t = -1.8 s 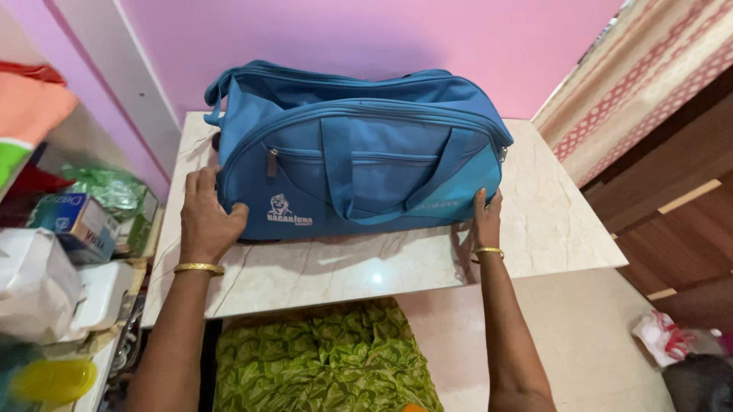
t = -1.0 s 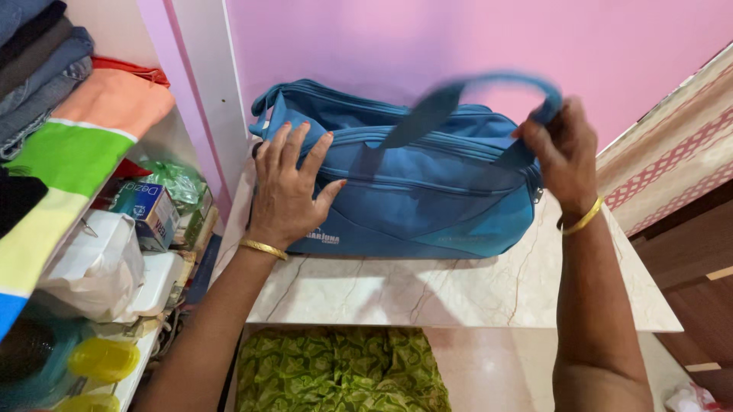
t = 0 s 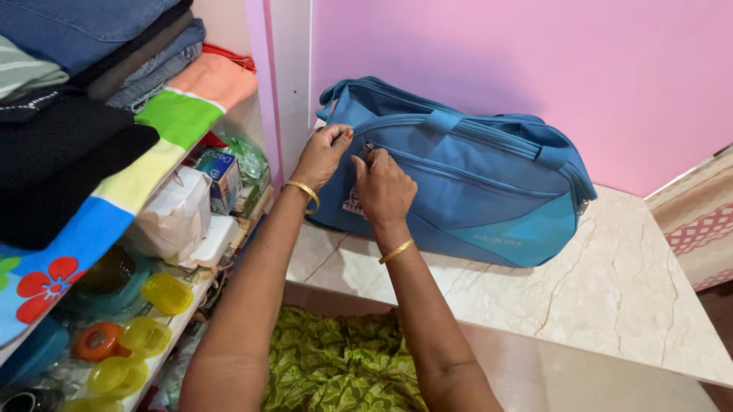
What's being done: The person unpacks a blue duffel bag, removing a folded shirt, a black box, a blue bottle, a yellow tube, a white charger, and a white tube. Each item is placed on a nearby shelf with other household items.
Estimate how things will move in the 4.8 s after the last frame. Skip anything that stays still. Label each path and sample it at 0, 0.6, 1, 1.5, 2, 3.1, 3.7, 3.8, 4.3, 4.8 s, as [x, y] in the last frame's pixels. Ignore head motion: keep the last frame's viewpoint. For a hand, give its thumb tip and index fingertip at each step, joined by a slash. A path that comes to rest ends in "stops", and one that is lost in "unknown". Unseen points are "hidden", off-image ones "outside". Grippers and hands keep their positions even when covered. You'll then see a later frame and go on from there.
left hand: [354, 132]/[355, 133] [358, 135]/[360, 141] [356, 136]/[359, 140] [358, 137]/[359, 141] [365, 136]/[359, 140] [358, 133]/[352, 136] [357, 136]/[343, 130] [360, 143]/[345, 128] [421, 200]/[439, 168] [415, 226]/[425, 213]
right hand: [351, 159]/[372, 160] [361, 160]/[371, 158] [361, 173]/[361, 151] [375, 164]/[377, 151] [388, 153]/[395, 155] [574, 207]/[579, 209] [578, 204]/[582, 205] [579, 210]/[587, 208] [504, 208]/[516, 184] [475, 237]/[492, 217]

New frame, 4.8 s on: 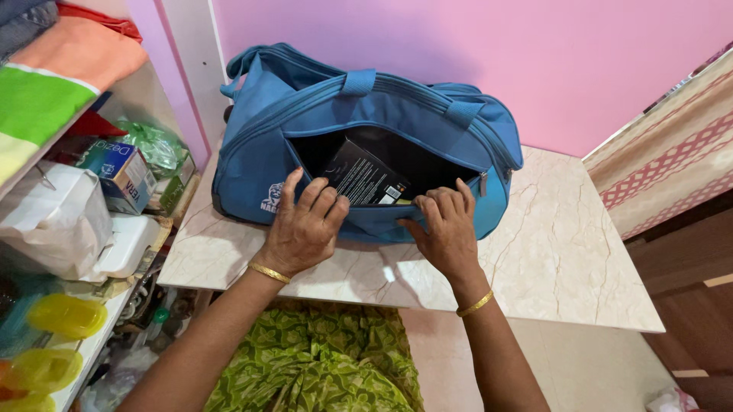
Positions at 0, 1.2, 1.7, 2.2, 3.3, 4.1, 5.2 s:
blue duffel bag: [364, 149] [366, 154] [366, 154] [362, 156] [267, 140] stops
black box: [362, 179] [352, 175] [354, 170] [361, 162] [347, 146] [143, 213] outside
left hand: [336, 215]/[345, 201] [338, 225]/[341, 211] [342, 215]/[338, 207] [344, 185]/[330, 150] [335, 182]/[327, 138] [155, 252]/[127, 209] outside
right hand: [403, 221]/[417, 199] [375, 190]/[377, 150] [368, 190]/[378, 153] [380, 181]/[393, 152] [378, 144]/[378, 115] [184, 235]/[169, 182] [24, 271]/outside

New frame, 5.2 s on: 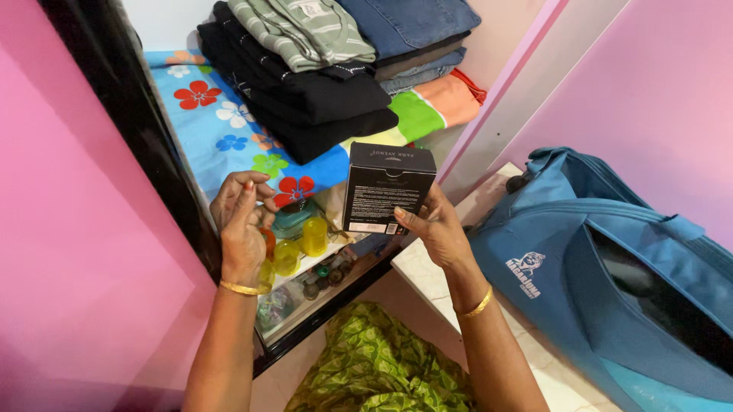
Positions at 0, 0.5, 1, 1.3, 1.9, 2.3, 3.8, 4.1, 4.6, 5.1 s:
black box: [387, 189] [356, 167] [276, 125] [250, 87] [194, 47] [186, 47] [169, 16] stops
pink sliding wardrobe door with black edge: [92, 229] [50, 245] [10, 217] stops
left hand: [247, 182]/[262, 181] [222, 199]/[240, 197] [262, 165]/[247, 143] [251, 142]/[221, 113] [232, 124]/[202, 106] [231, 122]/[208, 110] [215, 120]/[199, 108] stops
right hand: [395, 212]/[399, 178] [370, 194]/[374, 159] [303, 157]/[310, 126] [275, 120]/[289, 96] [222, 80]/[240, 62] [219, 74]/[234, 50] [171, 76]/[223, 33] [173, 79]/[223, 34] [172, 80]/[224, 32] [164, 72]/[230, 33]

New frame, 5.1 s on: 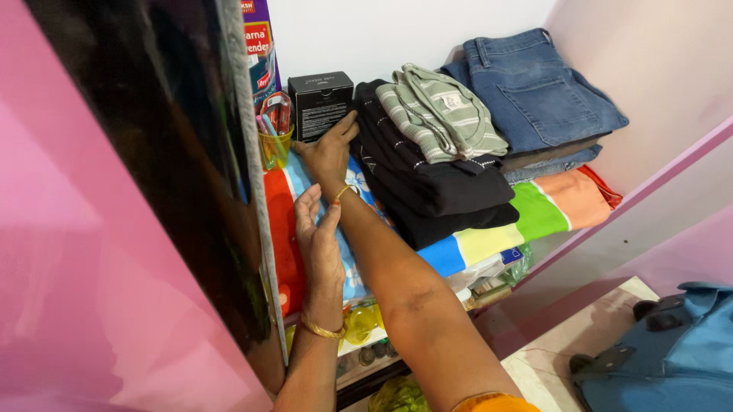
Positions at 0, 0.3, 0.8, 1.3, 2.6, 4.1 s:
blue duffel bag: [671, 359] [671, 359] [671, 359] [671, 359] outside outside
left hand: [335, 204]/[320, 186] [336, 205]/[320, 187] [339, 204]/[319, 186] [392, 269]/[369, 252] outside outside
right hand: [292, 141]/[358, 112] [294, 145]/[357, 112] [324, 191]/[342, 166] [370, 267]/[370, 232] outside outside

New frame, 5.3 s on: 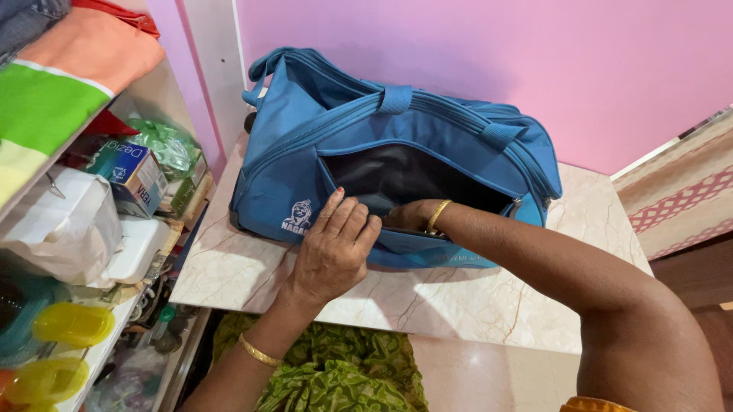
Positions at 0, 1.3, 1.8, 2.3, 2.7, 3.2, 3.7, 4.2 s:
blue duffel bag: [392, 169] [398, 178] [395, 177] [395, 181] [386, 188] stops
small blue roll-on bottle: hidden hidden hidden [394, 197] [412, 184] [372, 176] [288, 193] [187, 211]
left hand: [364, 230]/[374, 216] [369, 242]/[382, 223] [363, 239]/[378, 223] [366, 230]/[366, 214] [401, 217]/[389, 165] [372, 221]/[369, 181] [293, 239]/[276, 198] [194, 261]/[171, 218]
right hand: [388, 236]/[385, 234] [389, 231]/[389, 233] [390, 229]/[388, 223] [405, 208]/[404, 184] [422, 209]/[417, 172] [375, 217]/[367, 172] [288, 233]/[282, 196] [171, 263]/[171, 233]

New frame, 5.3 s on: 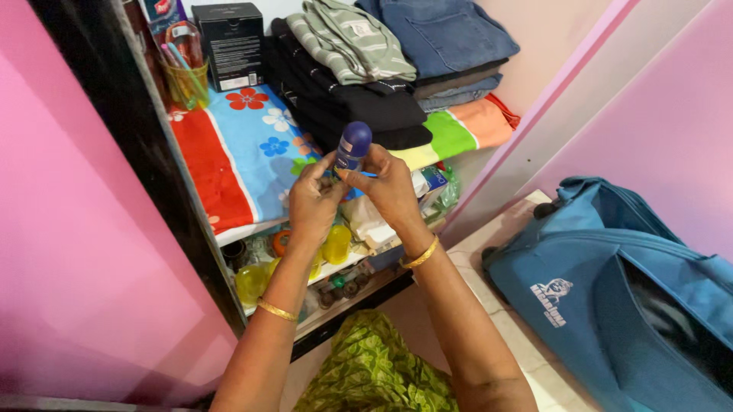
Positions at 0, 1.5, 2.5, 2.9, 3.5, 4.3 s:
small blue roll-on bottle: [350, 151] [256, 54] [263, 65] [263, 65] [263, 65] hidden
left hand: [348, 183]/[340, 151] [287, 170]/[275, 153] [288, 169]/[264, 142] [285, 178]/[260, 154] [293, 199]/[261, 179] [571, 294]/[587, 282]
right hand: [343, 174]/[345, 157] [257, 90]/[274, 77] [276, 130]/[283, 110] [282, 160]/[291, 140] [336, 207]/[338, 185] [588, 309]/[588, 293]

